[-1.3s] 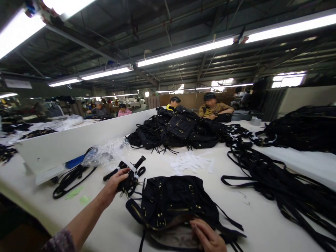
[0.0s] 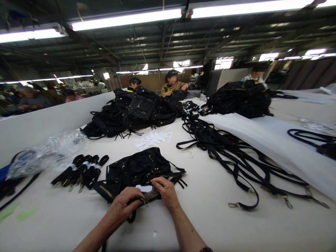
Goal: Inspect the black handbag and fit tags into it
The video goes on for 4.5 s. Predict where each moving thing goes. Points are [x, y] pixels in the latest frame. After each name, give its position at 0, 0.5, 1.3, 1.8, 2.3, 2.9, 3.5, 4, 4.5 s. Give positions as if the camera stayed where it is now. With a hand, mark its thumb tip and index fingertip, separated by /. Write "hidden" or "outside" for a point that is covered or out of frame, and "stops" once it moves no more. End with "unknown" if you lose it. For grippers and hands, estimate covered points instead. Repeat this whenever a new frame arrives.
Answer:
bundled black strap with white tag: [141, 195] [142, 194] [143, 194] [143, 194] [151, 192] [146, 193] [149, 191] hidden hidden
left hand: [139, 200]/[144, 199] [142, 185]/[142, 185] [142, 187]/[142, 182] [142, 189]/[143, 185] unknown
right hand: [153, 181]/[151, 182] [155, 179]/[153, 180] [154, 183]/[150, 183] [152, 184]/[149, 185] [155, 187]/[151, 187] [152, 184]/[150, 186] [155, 185]/[150, 184] [161, 179]/[160, 174] unknown

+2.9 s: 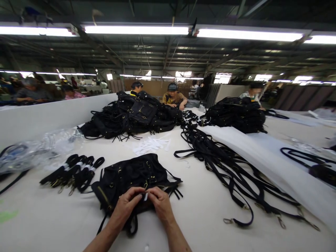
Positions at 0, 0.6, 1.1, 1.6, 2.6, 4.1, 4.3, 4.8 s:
bundled black strap with white tag: [141, 202] [144, 200] hidden hidden [134, 216] stops
left hand: [141, 195]/[144, 191] [143, 192]/[147, 193] [157, 191]/[161, 194] [147, 201]/[155, 194] [144, 195]/[147, 196] [144, 194]/[147, 197] [144, 194]/[147, 197] [144, 195]/[146, 199]
right hand: [148, 193]/[145, 195] [151, 194]/[146, 192] [157, 188]/[156, 182] unknown

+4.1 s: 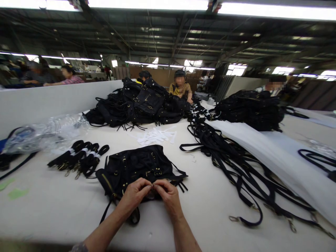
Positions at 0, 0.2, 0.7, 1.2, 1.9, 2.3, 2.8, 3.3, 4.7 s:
black handbag with gold buckles: [139, 169] [139, 170] [139, 170] [139, 169] [134, 172] [134, 172] [132, 172] [133, 174] [137, 177]
bundled black strap with white tag: [139, 206] [139, 207] [139, 207] [139, 207] [131, 202] [141, 209] [152, 213] [167, 211] hidden
left hand: [150, 185]/[152, 189] [150, 186]/[152, 189] [150, 187]/[151, 191] [148, 188]/[149, 193] [124, 192]/[128, 185] [133, 209]/[141, 197] [132, 201]/[139, 188] [134, 191]/[136, 192] [138, 191]/[140, 188]
right hand: [156, 185]/[154, 185] [156, 185]/[154, 185] [154, 187]/[152, 188] [153, 190]/[149, 191] [168, 200]/[164, 195] [143, 214]/[146, 198] [155, 222]/[154, 206] [172, 225]/[171, 212] unknown

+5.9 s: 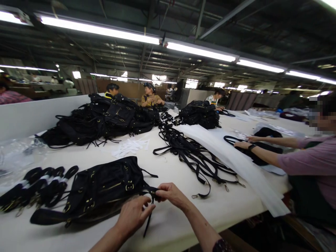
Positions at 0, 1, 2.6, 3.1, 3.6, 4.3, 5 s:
black handbag with gold buckles: [104, 189] [105, 189] hidden hidden [124, 188] [114, 183] [111, 180]
left hand: [152, 207]/[151, 206] [134, 199]/[133, 204] unknown
right hand: [158, 193]/[155, 196] [158, 184]/[156, 185] unknown

